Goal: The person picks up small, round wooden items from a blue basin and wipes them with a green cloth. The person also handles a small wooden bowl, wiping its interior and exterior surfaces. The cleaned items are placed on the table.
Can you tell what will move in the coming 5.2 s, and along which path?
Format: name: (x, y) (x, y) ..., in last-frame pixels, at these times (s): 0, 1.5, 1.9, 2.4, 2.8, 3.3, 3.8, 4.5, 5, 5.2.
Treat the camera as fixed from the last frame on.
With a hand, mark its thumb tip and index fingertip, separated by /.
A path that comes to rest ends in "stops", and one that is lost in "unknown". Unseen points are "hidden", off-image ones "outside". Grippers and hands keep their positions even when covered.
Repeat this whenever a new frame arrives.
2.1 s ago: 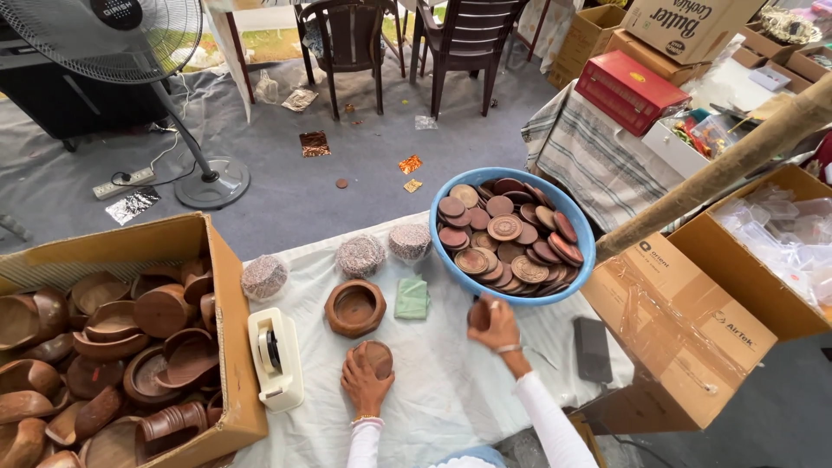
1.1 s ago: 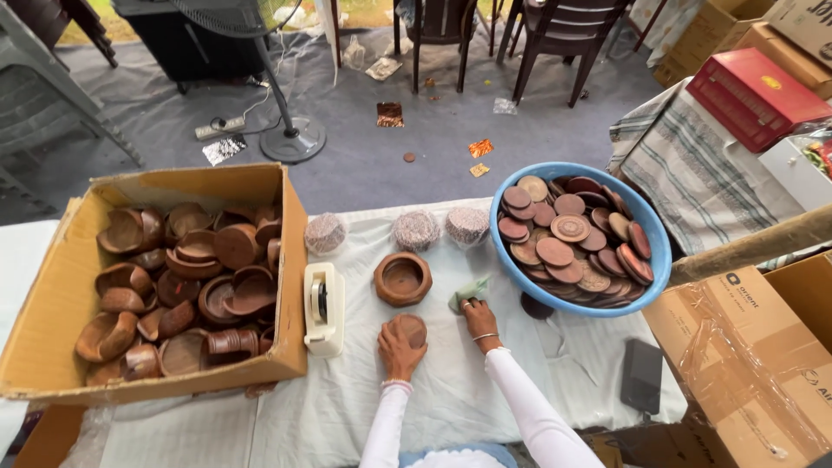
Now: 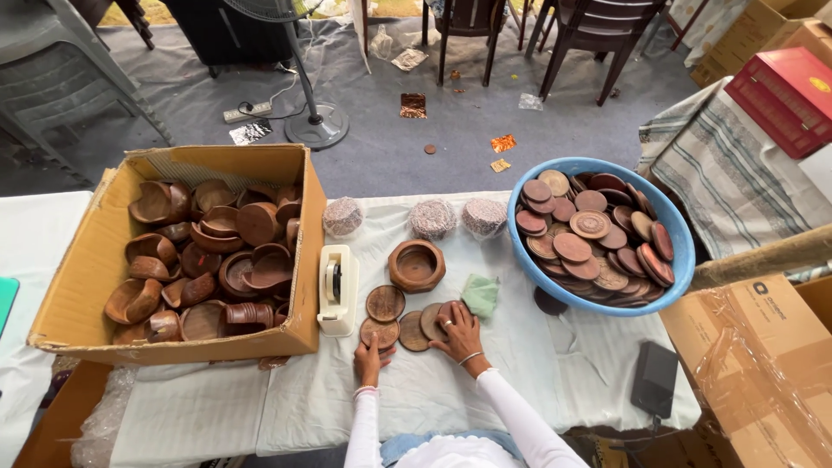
green cloth: (481, 295) (483, 291) (499, 305) (472, 307) (451, 308) (423, 320) (426, 323) (426, 323) (435, 315) (426, 318)
light brown wooden coaster: (378, 333) (386, 334) (442, 326) (393, 303) (394, 313) (419, 328) (416, 333) (419, 331) (421, 330) (434, 329)
grey-brown wooden coaster: (413, 331) (413, 331) (413, 331) (410, 328) (458, 296) (477, 288) stops
tan wooden coaster: (435, 321) (437, 324) (437, 324) (437, 324) (483, 296) (511, 272) stops
reddish wooden coaster: (452, 315) (465, 320) (465, 320) (465, 320) (507, 303) (516, 299) stops
left hand: (374, 331)/(379, 333) (382, 335)/(388, 343) (442, 334)/(441, 330) (394, 313)/(388, 307) (396, 321)/(394, 317) (427, 339)/(429, 328) (409, 326)/(412, 321) (412, 329)/(420, 324) (410, 326)/(416, 320) (404, 319)/(416, 315)
right hand: (427, 343)/(438, 316) (467, 294)/(479, 278) (509, 302)/(515, 302) (389, 371)/(386, 355) (462, 322)/(443, 312) (425, 330)/(419, 308) (420, 336)/(420, 314) (421, 341)/(414, 316) (432, 329)/(425, 307) (412, 342)/(407, 317)

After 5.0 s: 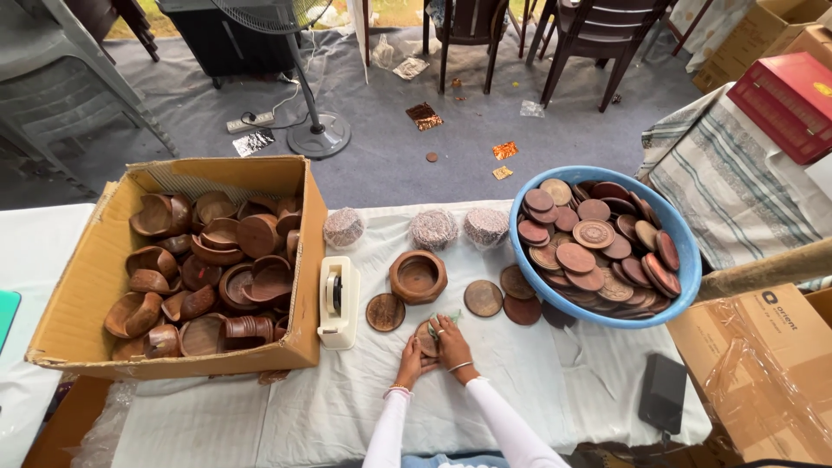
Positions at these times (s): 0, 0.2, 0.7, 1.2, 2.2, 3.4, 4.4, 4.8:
left hand: (417, 334)/(422, 327) (411, 327)/(422, 322) (405, 327)/(429, 327) (402, 321)/(427, 321) (407, 322)/(428, 328) (424, 326)/(432, 325) (442, 345)/(434, 324) (443, 346)/(432, 325)
right hand: (440, 337)/(432, 315) (419, 351)/(414, 325) (417, 341)/(429, 311) (430, 346)/(437, 313) (430, 332)/(432, 312) (442, 323)/(438, 313) (447, 344)/(434, 336) (437, 327)/(427, 317)

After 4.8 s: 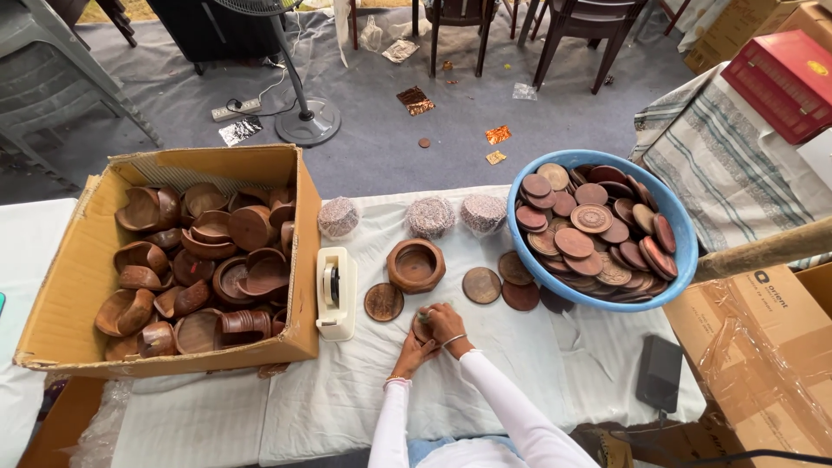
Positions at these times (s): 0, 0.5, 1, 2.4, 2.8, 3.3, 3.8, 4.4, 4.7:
green cloth: (425, 319) (438, 323) (422, 325) (422, 332) (415, 321) (435, 338) (415, 328) (441, 332) (425, 340)
left hand: (437, 338)/(426, 317) (439, 346)/(426, 318) (440, 346)/(428, 317) (432, 341)/(423, 317) (433, 348)/(419, 319) (434, 353)/(410, 313) stops
right hand: (431, 319)/(420, 309) (442, 325)/(434, 316) (424, 331)/(414, 327) (421, 345)/(408, 327) (425, 322)/(412, 311) (440, 344)/(430, 331) (414, 325)/(410, 321) (445, 333)/(435, 327) (431, 349)/(418, 340)

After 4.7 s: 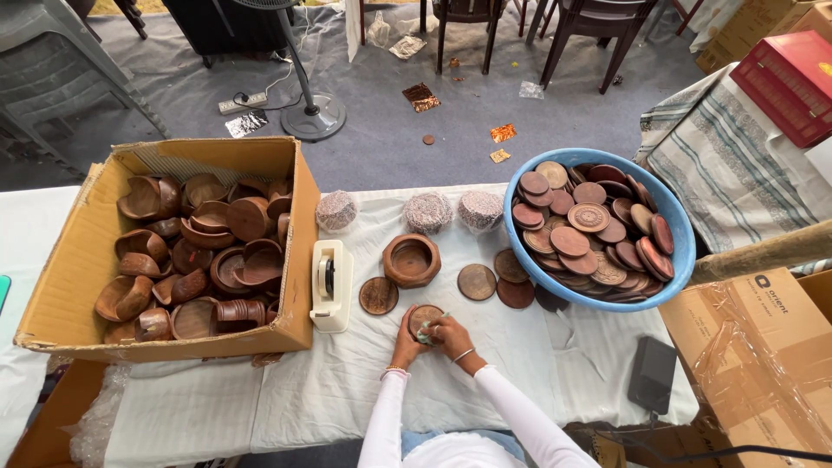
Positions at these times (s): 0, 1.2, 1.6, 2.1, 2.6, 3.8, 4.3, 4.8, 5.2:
green cloth: (428, 329) (433, 331) (433, 313) (437, 333) (445, 319) (466, 317) (457, 337) (444, 337) (473, 291)
light brown wooden coaster: (425, 324) (434, 322) (430, 326) (433, 323) (432, 323) (431, 315) (433, 307) (413, 313) (418, 306)
left hand: (439, 347)/(417, 302) (440, 346)/(422, 303) (442, 345)/(420, 304) (441, 347)/(421, 304) (443, 345)/(421, 304) (430, 321)/(424, 312) (432, 314)/(424, 304) (413, 320)/(408, 317) (417, 314)/(410, 311)
right hand: (433, 338)/(421, 328) (437, 334)/(430, 326) (437, 313)/(431, 305) (438, 337)/(431, 330) (445, 319)/(444, 314) (491, 307)/(468, 312) (472, 309)/(469, 304) (451, 347)/(458, 334) (480, 292)/(485, 283)

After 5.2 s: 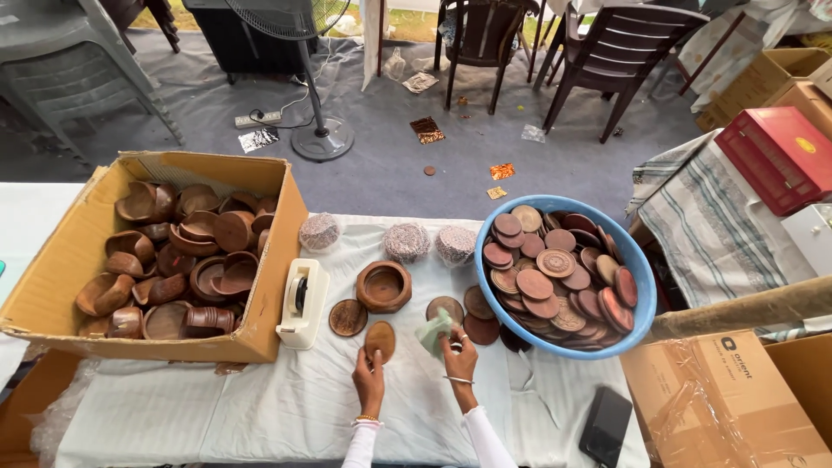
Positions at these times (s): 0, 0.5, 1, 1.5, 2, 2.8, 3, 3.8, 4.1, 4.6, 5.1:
green cloth: (434, 333) (394, 329) (410, 330) (422, 316) (374, 325) (415, 350) (410, 363) (418, 333) (372, 334) (417, 349) (395, 329)
light brown wooden coaster: (380, 342) (389, 347) (400, 352) (388, 330) (377, 352) (377, 337) (374, 338) (383, 344) (398, 335) (400, 346) (397, 344)
left hand: (377, 350)/(371, 346) (387, 352)/(390, 341) (399, 348)/(399, 340) (382, 333)/(384, 328) (380, 344)/(383, 331) (369, 339)/(368, 334) (366, 340)/(364, 334) (379, 347)/(375, 335) (389, 351)/(391, 340) (396, 355)/(398, 338) (394, 338)/(392, 332)
right hand: (442, 334)/(448, 326) (392, 355)/(369, 336) (413, 323)/(416, 328) (439, 312)/(412, 311) (388, 353)/(382, 332) (425, 368)/(414, 352) (418, 387)/(402, 378) (414, 339)/(419, 330) (373, 346)/(366, 324) (424, 327)/(420, 331) (395, 326)/(396, 316)

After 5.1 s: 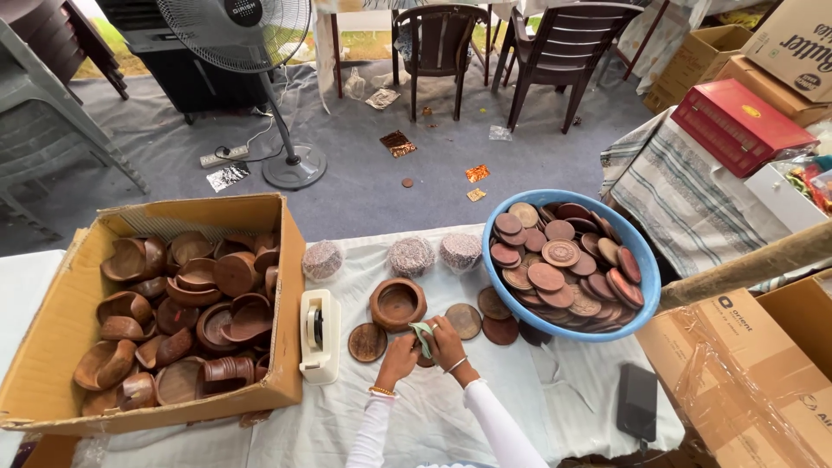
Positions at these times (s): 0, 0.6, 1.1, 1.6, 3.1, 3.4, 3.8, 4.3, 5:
green cloth: (422, 337) (431, 330) (429, 357) (426, 336) (415, 350) (416, 368) (422, 368) (416, 371) (413, 358)
light brown wooden coaster: (424, 351) (418, 328) (430, 374) (410, 343) (400, 353) (409, 379) (413, 380) (407, 381) (398, 359)
left hand: (420, 346)/(417, 340) (414, 334)/(407, 324) (416, 347)/(420, 348) (394, 334)/(400, 336) (388, 344)/(395, 345) (401, 353)/(410, 353) (405, 356)/(414, 361) (402, 360)/(411, 364) (390, 348)/(401, 348)
right hand: (421, 333)/(421, 324) (433, 329)/(446, 311) (418, 337)/(416, 328) (418, 343)/(419, 324) (410, 351)/(409, 330) (409, 354)/(402, 344) (418, 362)/(407, 353) (412, 364)/(399, 354) (412, 351)/(405, 336)

